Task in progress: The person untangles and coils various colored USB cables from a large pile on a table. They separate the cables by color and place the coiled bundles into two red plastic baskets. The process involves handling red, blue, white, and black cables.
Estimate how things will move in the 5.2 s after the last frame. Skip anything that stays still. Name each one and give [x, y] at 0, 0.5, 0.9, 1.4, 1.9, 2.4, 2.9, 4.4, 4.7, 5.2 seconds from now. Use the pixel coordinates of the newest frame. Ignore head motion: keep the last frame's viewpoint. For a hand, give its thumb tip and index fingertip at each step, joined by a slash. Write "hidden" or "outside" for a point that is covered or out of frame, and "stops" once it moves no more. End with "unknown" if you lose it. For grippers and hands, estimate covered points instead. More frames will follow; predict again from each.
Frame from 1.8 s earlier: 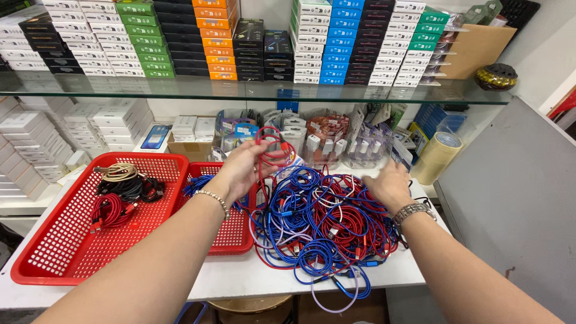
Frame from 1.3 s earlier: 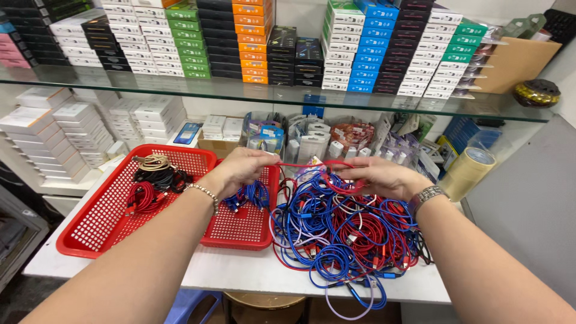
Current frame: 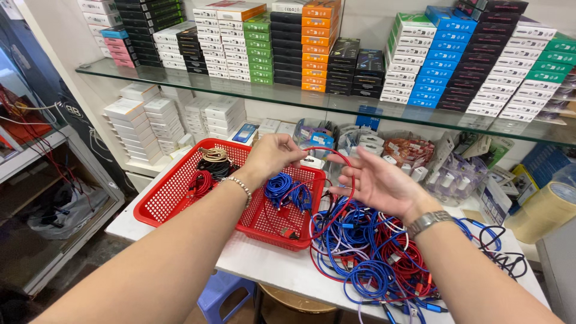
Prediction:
red braided USB cable: [335, 158] [317, 177] [311, 171] [313, 156] [333, 146] [327, 160] [295, 173] [324, 137] [302, 137] [275, 161]
left hand: [306, 155]/[300, 158] [311, 174]/[309, 177] [305, 161]/[303, 165] [306, 156]/[301, 165] [306, 167]/[308, 175] [301, 183]/[294, 198] [293, 202]/[280, 161] [309, 135]/[321, 160] [292, 99]/[304, 99] [287, 169]/[281, 168]
right hand: [354, 154]/[329, 162] [328, 178]/[319, 190] [328, 175]/[324, 178] [320, 158]/[319, 171] [367, 161]/[376, 134] [366, 135]/[360, 144] [326, 163]/[323, 172] [368, 130]/[360, 136] [322, 183]/[313, 185] [317, 183]/[306, 191]

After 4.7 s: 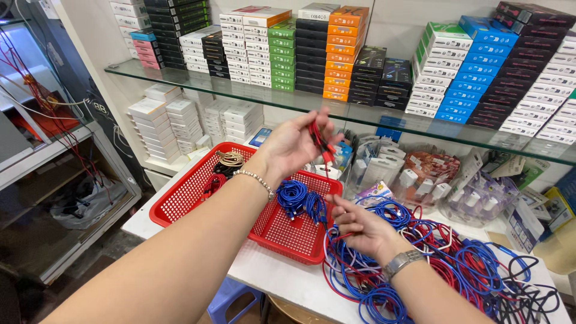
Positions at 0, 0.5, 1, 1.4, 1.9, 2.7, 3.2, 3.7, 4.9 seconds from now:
red braided USB cable: [322, 148] [293, 172] [284, 192] [274, 142] [304, 174] [287, 182] [287, 202] [281, 137] [298, 207]
left hand: [314, 110]/[327, 111] [304, 180]/[298, 179] [290, 184]/[278, 197] [264, 106]/[276, 109] [314, 154]/[312, 175] [294, 197]/[274, 189] [300, 184]/[292, 197] [274, 112]/[279, 115] [301, 179]/[302, 186]
right hand: [340, 197]/[330, 199] [335, 198]/[323, 205] [388, 189]/[384, 195] [317, 216]/[318, 232] [357, 174]/[349, 180] [373, 192]/[353, 183] [411, 180]/[399, 175] [346, 203]/[337, 205] [310, 199]/[302, 195]

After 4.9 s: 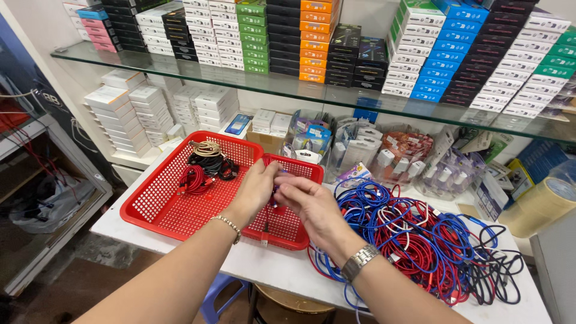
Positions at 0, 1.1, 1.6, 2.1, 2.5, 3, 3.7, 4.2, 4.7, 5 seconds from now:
red braided USB cable: [275, 193] [299, 168] [269, 188] [287, 196] [295, 198] [258, 193] [218, 190] [219, 190] [225, 192] [225, 192]
left hand: [276, 164]/[278, 171] [295, 145]/[303, 149] [273, 170]/[265, 178] [289, 178]/[289, 188] [289, 188]/[294, 188] [258, 190]/[255, 187] [213, 198]/[214, 197] [214, 192]/[211, 190] [289, 166]/[292, 164] [346, 183]/[349, 182]
right hand: [285, 185]/[277, 181] [282, 183]/[284, 173] [278, 185]/[275, 185] [294, 184]/[285, 185] [308, 187]/[299, 194] [260, 190]/[263, 188] [226, 186]/[229, 174] [228, 179]/[230, 178] [292, 166]/[293, 166] [361, 210]/[364, 202]

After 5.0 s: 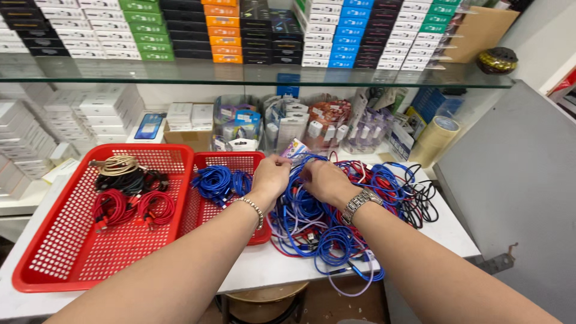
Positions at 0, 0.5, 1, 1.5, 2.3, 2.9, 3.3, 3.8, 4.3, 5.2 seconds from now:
blue braided USB cable: [297, 167] [337, 125] [351, 119] [338, 139] [330, 146] [327, 147] [324, 143] [312, 132] [361, 146] [332, 158]
left hand: [286, 165]/[288, 163] [325, 133]/[333, 142] [352, 150]/[349, 143] [344, 163]/[339, 163] [326, 163]/[325, 169] [322, 164]/[323, 169] [321, 161]/[322, 167] [304, 134]/[311, 137] [341, 135]/[347, 146] [304, 161]/[316, 164]
right hand: [306, 187]/[306, 178] [360, 136]/[360, 141] [364, 129]/[357, 137] [345, 156]/[333, 155] [335, 164]/[329, 162] [330, 165]/[327, 162] [328, 162]/[323, 158] [337, 177]/[332, 174] [379, 117]/[367, 121] [367, 167]/[348, 170]

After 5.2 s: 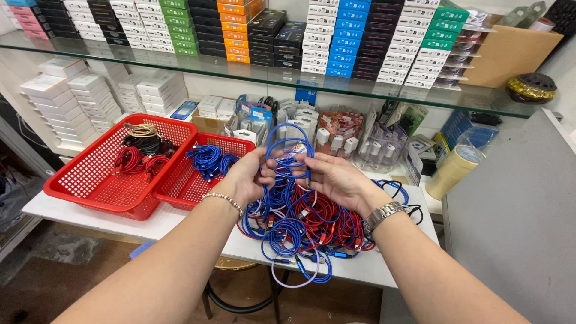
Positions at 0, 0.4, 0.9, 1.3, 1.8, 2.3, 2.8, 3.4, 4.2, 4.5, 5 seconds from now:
blue braided USB cable: [288, 146] [300, 162] [299, 154] [301, 140] [279, 140] [289, 135] [226, 154] [240, 146] [241, 149] [231, 159] [187, 147]
left hand: [269, 147]/[279, 152] [269, 154]/[264, 166] [257, 137]/[271, 156] [266, 157]/[269, 160] [262, 140]/[276, 145] [230, 138]/[242, 157] [220, 127]/[225, 139] [185, 125]/[206, 138] [230, 141]/[236, 148] [207, 136]/[212, 147] [149, 124]/[164, 127]
right hand: [307, 156]/[296, 157] [342, 160]/[336, 163] [360, 144]/[345, 142] [379, 113]/[371, 106] [328, 134]/[314, 130] [380, 105]/[381, 104] [263, 129]/[260, 130] [301, 97]/[292, 97] [266, 110]/[257, 112] [259, 137]/[250, 147] [279, 130]/[275, 134]

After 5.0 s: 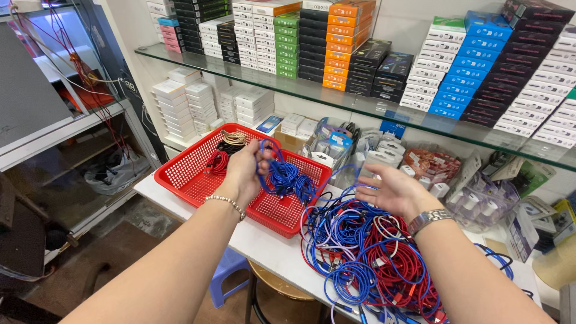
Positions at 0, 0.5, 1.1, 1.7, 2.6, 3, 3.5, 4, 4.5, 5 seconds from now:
blue braided USB cable: [279, 167] [274, 155] [258, 169] [261, 165] [319, 167] [357, 191] [317, 172] [321, 184] [342, 178] [368, 198]
left hand: [255, 141]/[265, 146] [262, 127]/[273, 131] [232, 128]/[244, 132] [251, 123]/[264, 133] [308, 140]/[314, 142] [342, 181]/[343, 195] [304, 143]/[302, 145] [320, 153]/[320, 158] [334, 149]/[346, 153] [368, 182]/[367, 202]
right hand: [370, 167]/[363, 169] [311, 188]/[317, 195] [379, 195]/[375, 198] [348, 247]/[341, 249] [375, 195]/[366, 203] [379, 195]/[364, 202] [400, 189]/[383, 192] [368, 181]/[375, 162] [334, 202]/[328, 214] [416, 179]/[412, 184]

